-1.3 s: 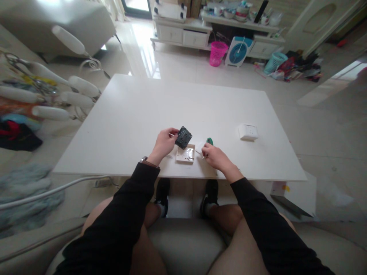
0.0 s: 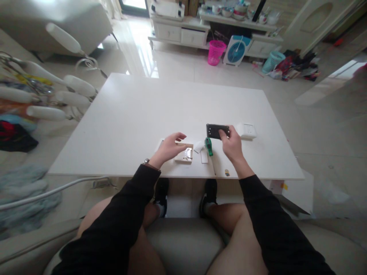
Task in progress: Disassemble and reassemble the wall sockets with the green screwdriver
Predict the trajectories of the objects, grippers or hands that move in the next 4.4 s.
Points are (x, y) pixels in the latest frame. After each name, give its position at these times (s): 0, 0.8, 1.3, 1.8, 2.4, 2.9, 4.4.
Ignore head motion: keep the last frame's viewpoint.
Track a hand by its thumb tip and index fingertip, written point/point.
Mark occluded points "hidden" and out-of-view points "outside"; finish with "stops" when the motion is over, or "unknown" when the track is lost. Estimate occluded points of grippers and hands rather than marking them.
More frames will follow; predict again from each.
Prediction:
black socket module: (218, 131) (222, 149) (219, 151) (228, 150) stops
cream socket mounting box: (185, 154) (186, 152) (189, 151) (194, 152) (195, 153) (192, 146) (186, 156)
left hand: (188, 147)/(187, 140) (179, 160)/(186, 146) (185, 162)/(189, 144) (189, 162)/(194, 138) (191, 161)/(197, 140) (188, 158)/(189, 136) (175, 163)/(187, 143)
right hand: (220, 130)/(220, 130) (224, 144)/(227, 144) (217, 138)/(216, 139) (198, 142)/(187, 145) (199, 144)/(188, 144) (198, 146)/(196, 145) (201, 138)/(203, 139)

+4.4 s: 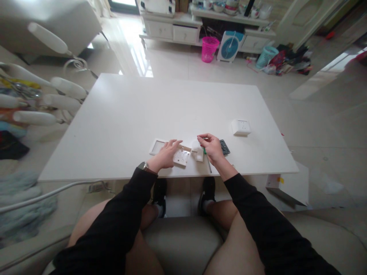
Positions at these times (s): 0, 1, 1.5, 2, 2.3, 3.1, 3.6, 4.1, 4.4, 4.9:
black socket module: (224, 147) (224, 147) (224, 147) (224, 147) (224, 147) (217, 147) (216, 141) (189, 141) (184, 142) (171, 143)
small metal screw: hidden (198, 141) (195, 151) (195, 151) (195, 151) (195, 151) (195, 151) hidden hidden hidden
left hand: (171, 163)/(182, 142) (181, 158)/(184, 144) (176, 167)/(186, 144) (159, 150)/(163, 137) (167, 155)/(161, 140) (164, 149)/(164, 141) (170, 154)/(174, 149) (172, 149)/(176, 147) (181, 142)/(184, 141) (183, 137)/(181, 139)
right hand: (196, 137)/(197, 138) (197, 139)/(198, 140) (202, 154)/(198, 155) (201, 152)/(198, 153) (200, 150)/(198, 149) (216, 149)/(219, 141) (215, 149)/(218, 134) (194, 148)/(199, 128) (190, 148)/(198, 127) (184, 154)/(192, 129)

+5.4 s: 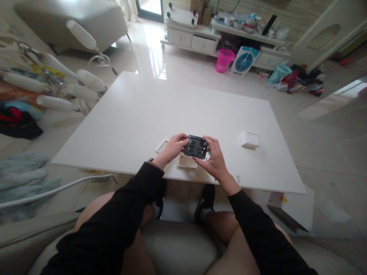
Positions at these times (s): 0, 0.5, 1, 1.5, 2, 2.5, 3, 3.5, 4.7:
left hand: (191, 140)/(190, 142) (193, 142)/(190, 139) (193, 143)/(190, 140) (195, 144)/(191, 141) (195, 146)/(192, 143) (195, 146)/(192, 143) (196, 149)/(194, 142) (196, 150)/(194, 140) (190, 136)/(190, 133)
right hand: (195, 157)/(201, 136) (193, 157)/(200, 140) (201, 151)/(203, 141) (202, 149)/(203, 143) (203, 147)/(205, 144) (203, 147)/(205, 144) (202, 150)/(205, 144) (201, 151)/(203, 146) (196, 161)/(202, 140)

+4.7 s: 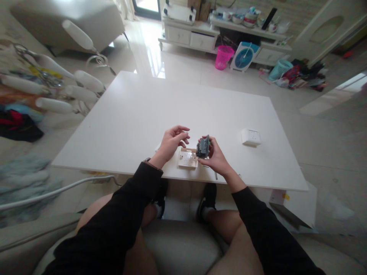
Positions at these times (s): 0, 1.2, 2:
black socket module: (203, 147) (205, 146) (194, 153)
left hand: (190, 135)/(189, 132) (197, 145)/(194, 138) (179, 167)/(186, 149)
right hand: (196, 160)/(202, 139) (196, 163)/(205, 133) (193, 163)/(194, 142)

